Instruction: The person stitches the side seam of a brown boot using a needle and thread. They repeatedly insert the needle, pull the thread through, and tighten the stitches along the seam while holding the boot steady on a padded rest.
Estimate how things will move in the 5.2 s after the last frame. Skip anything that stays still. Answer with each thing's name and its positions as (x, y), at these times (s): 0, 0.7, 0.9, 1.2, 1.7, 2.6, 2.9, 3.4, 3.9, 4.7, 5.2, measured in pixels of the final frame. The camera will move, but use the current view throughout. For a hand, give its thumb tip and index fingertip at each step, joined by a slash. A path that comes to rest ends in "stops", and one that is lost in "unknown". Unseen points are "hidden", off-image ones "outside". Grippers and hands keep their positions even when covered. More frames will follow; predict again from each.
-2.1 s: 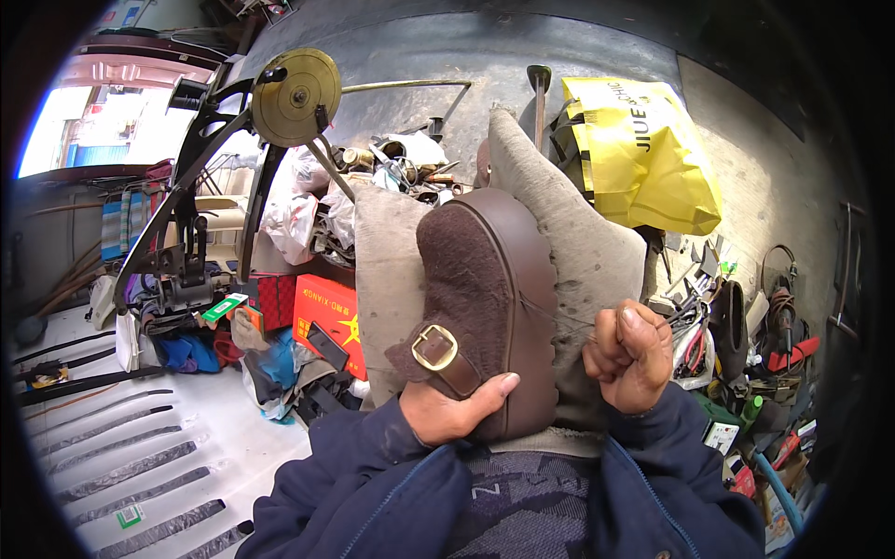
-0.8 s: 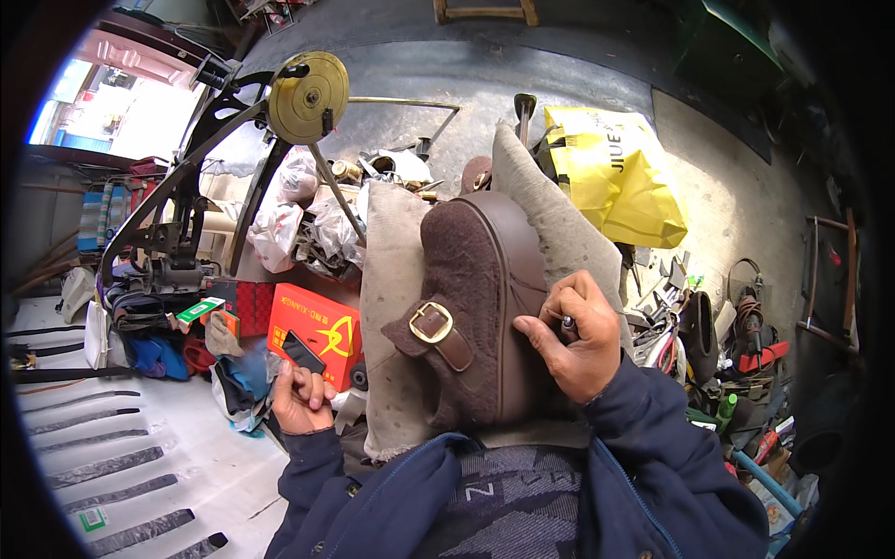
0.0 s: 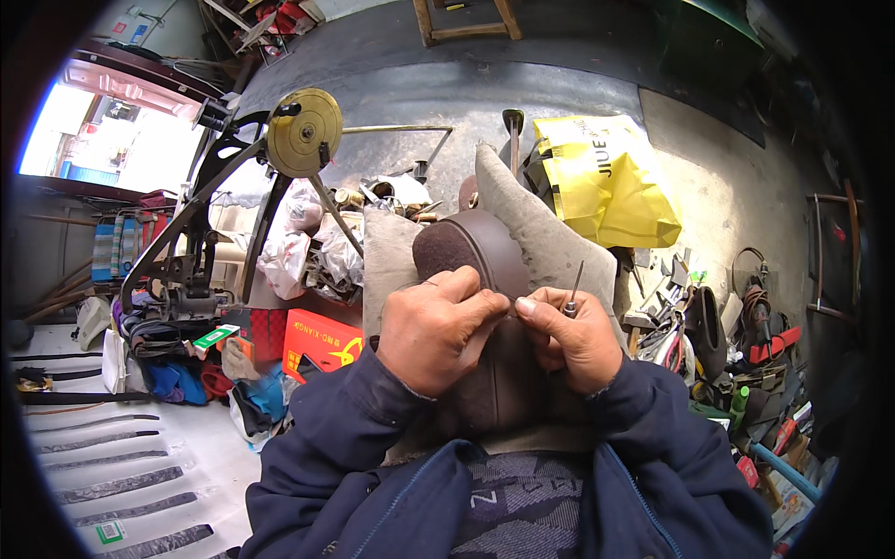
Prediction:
brown furry boot with buckle: (480, 300) (480, 300) (480, 300) (480, 300) (480, 300) (480, 300) (450, 327) (449, 312) (453, 321) (474, 325) (475, 318)
stitching awl needle: (572, 302) (529, 308) (532, 298) (556, 291) (594, 280) (565, 266) (562, 270) (549, 302) (551, 298) (536, 302) (540, 312)
thin dark thread: (512, 307) (501, 298) (498, 296) (511, 287) (514, 282) (512, 299) (509, 294) (517, 291) (519, 291) (513, 292) (514, 299)
left hand: (493, 320)/(501, 305) (480, 313)/(483, 301) (480, 306)/(482, 294) (477, 284)/(474, 276) (444, 298)/(455, 276) (356, 408)/(336, 429) (281, 407)/(306, 406) (343, 402)/(374, 440) (345, 418)/(370, 451) (446, 401)/(446, 353) (500, 376)/(493, 343)
right hand: (522, 303)/(525, 320) (533, 320)/(516, 294) (544, 311)/(528, 286) (575, 308)/(560, 310) (569, 294)/(569, 255) (545, 260)/(551, 293) (519, 286)/(528, 272) (505, 318)/(543, 317) (508, 316)/(544, 318) (509, 319)/(534, 311) (514, 316)/(535, 316)

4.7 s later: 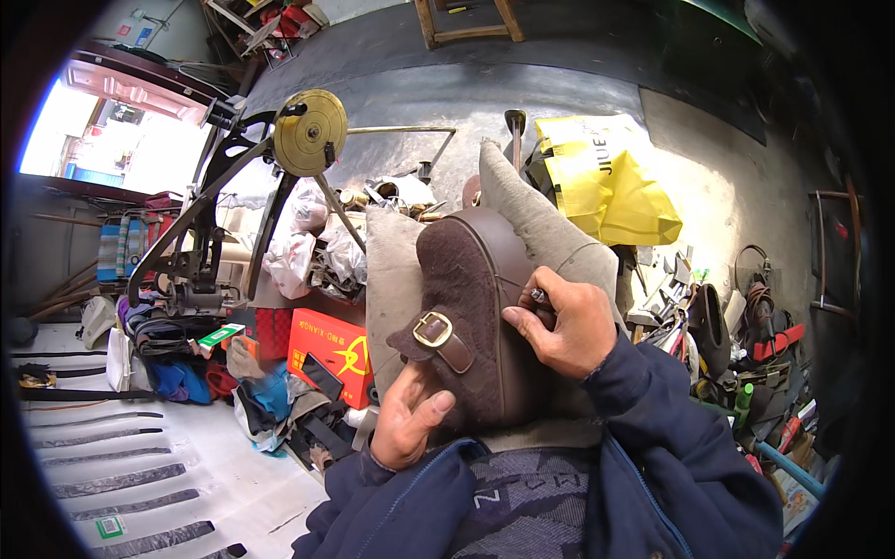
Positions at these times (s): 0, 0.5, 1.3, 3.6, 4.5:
stitching awl needle: (537, 295) (541, 304) (542, 338) (525, 306) (533, 295)
left hand: (448, 392)/(449, 345) (502, 368)/(495, 336) (497, 381)/(490, 336) (481, 330)/(478, 311) (496, 300)/(493, 297)
right hand: (511, 311)/(536, 303) (516, 308)/(537, 309) (554, 355)/(538, 317) (553, 322)/(518, 301) (547, 299)/(528, 293)

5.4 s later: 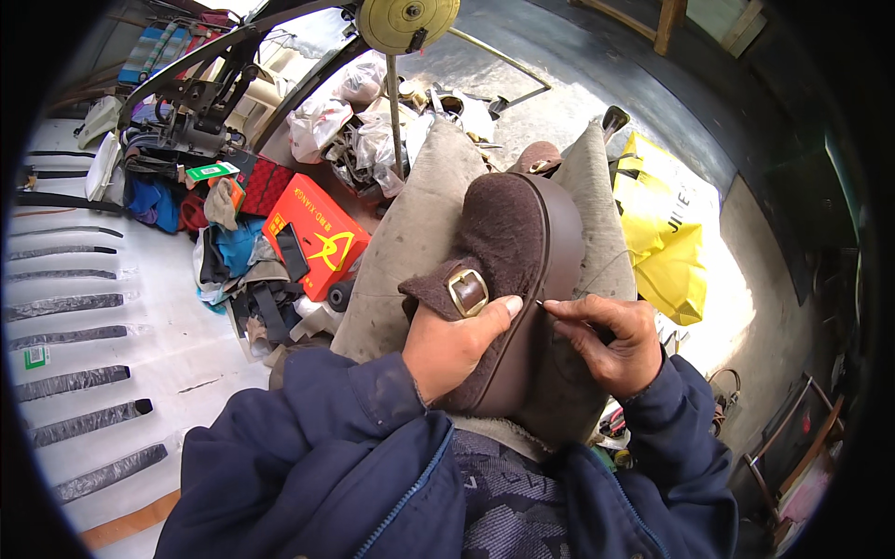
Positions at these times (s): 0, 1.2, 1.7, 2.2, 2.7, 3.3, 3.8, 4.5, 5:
brown furry boot with buckle: (506, 291) (516, 267) (532, 253) (525, 258) (508, 266) (507, 270) (502, 279) (490, 287) (485, 287)
left hand: (515, 302)/(514, 290) (523, 314)/(515, 308) (528, 304)/(517, 305) (526, 308)/(511, 308) (449, 326)/(476, 292) (398, 320)/(407, 327) (473, 298)/(488, 277) (485, 330)/(502, 300) (460, 315)/(483, 301)
right hand: (565, 327)/(554, 306) (561, 326)/(552, 307) (564, 317)/(557, 300) (555, 314)/(555, 304) (548, 311)/(560, 300) (544, 308)/(556, 295) (544, 313)/(552, 303) (516, 332)/(553, 303) (522, 331)/(584, 327)

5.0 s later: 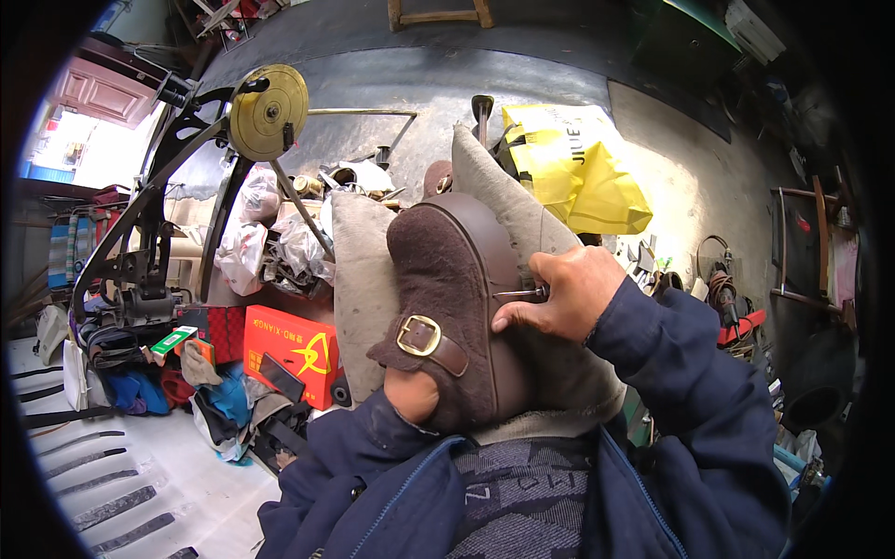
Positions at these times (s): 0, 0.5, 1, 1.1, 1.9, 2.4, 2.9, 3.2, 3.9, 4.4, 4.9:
stitching awl needle: (531, 292) (537, 323) (555, 332) (532, 342) (507, 344) (491, 345) hidden hidden hidden (498, 349) (619, 313)
thin dark thread: hidden (559, 256) (556, 291) (556, 291) (556, 291) (556, 291) (556, 291) (556, 291) (556, 291) (556, 291) (547, 306)
left hand: (448, 342)/(460, 320) (448, 386)/(459, 335) (481, 380)/(472, 332) (484, 381)/(477, 335) (486, 390)/(481, 325) (487, 390)/(484, 326) (492, 395)/(484, 324) (493, 398)/(486, 324) (479, 393)/(478, 347) (484, 390)/(482, 340) (488, 385)/(486, 339)
right hand: (505, 321)/(553, 285) (543, 337)/(503, 286) (561, 346)/(545, 302) (542, 353)/(527, 303) (494, 365)/(483, 296) (494, 369)/(490, 305) (490, 357)/(481, 294) (493, 367)/(484, 303) (489, 370)/(484, 310) (502, 375)/(498, 313) (590, 323)/(588, 282)

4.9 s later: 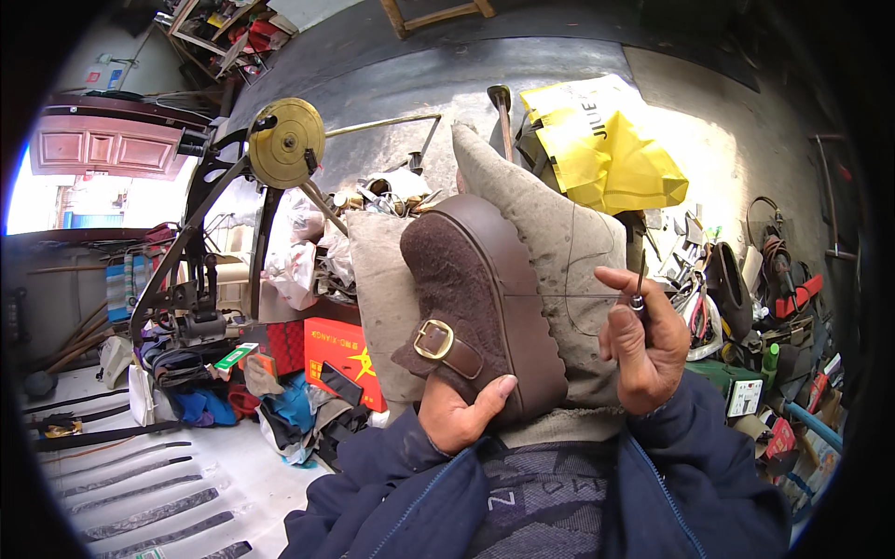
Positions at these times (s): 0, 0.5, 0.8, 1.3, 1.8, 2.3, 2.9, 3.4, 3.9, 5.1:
stitching awl needle: (638, 296) (608, 245) (614, 321) (635, 289) (625, 275) (555, 279) (551, 282) (543, 283) (705, 219) (575, 259)
thin dark thread: (562, 295) (571, 245) (568, 280) (560, 304) (571, 289) (518, 295) (520, 295) (517, 287) (559, 280) (517, 294)
left hand: (510, 381)/(507, 334) (522, 377)/(515, 340) (518, 381)/(503, 343) (524, 387)/(511, 344) (512, 380)/(497, 345) (341, 418)/(371, 418) (321, 392)/(337, 396) (487, 311)/(489, 300) (465, 321)/(467, 315) (281, 433)/(309, 447)
right hand: (604, 311)/(602, 265) (624, 241)/(589, 298) (587, 330)/(609, 345) (629, 282)/(627, 331) (605, 269)/(615, 305) (511, 323)/(543, 278) (519, 317)/(545, 284) (550, 296)/(549, 280) (688, 218)/(667, 196) (548, 263)/(557, 297)

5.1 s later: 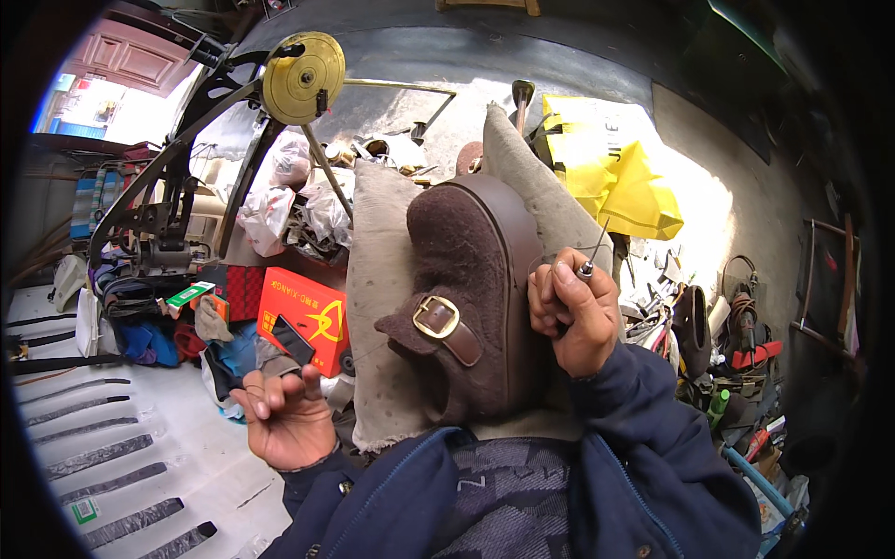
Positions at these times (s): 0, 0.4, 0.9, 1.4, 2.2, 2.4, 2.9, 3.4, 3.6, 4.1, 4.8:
stitching awl needle: (587, 267) (589, 271) (586, 266) (630, 240) (500, 294) (511, 306) (537, 337) (514, 310) (515, 307) (527, 303) (527, 303)
thin dark thread: (520, 286) (356, 416) (513, 288) hidden hidden hidden hidden hidden hidden hidden hidden
left hand: (237, 390)/(266, 410) (322, 404)/(341, 426) (265, 394)/(285, 398) (427, 382)/(428, 341) (475, 312)/(478, 286) (475, 314)/(475, 291) (480, 305)/(481, 285) (481, 304)/(478, 281) (484, 306)/(484, 286) (490, 312)/(484, 293) (499, 308)/(488, 303)
right hand: (562, 264)/(560, 299) (565, 267)/(563, 299) (561, 262)/(553, 293) (613, 227)/(592, 248) (513, 364)/(507, 295) (507, 372)/(499, 308) (550, 362)/(532, 310) (550, 359)/(525, 309) (557, 362)/(524, 309) (560, 312)/(527, 301) (578, 321)/(530, 296)

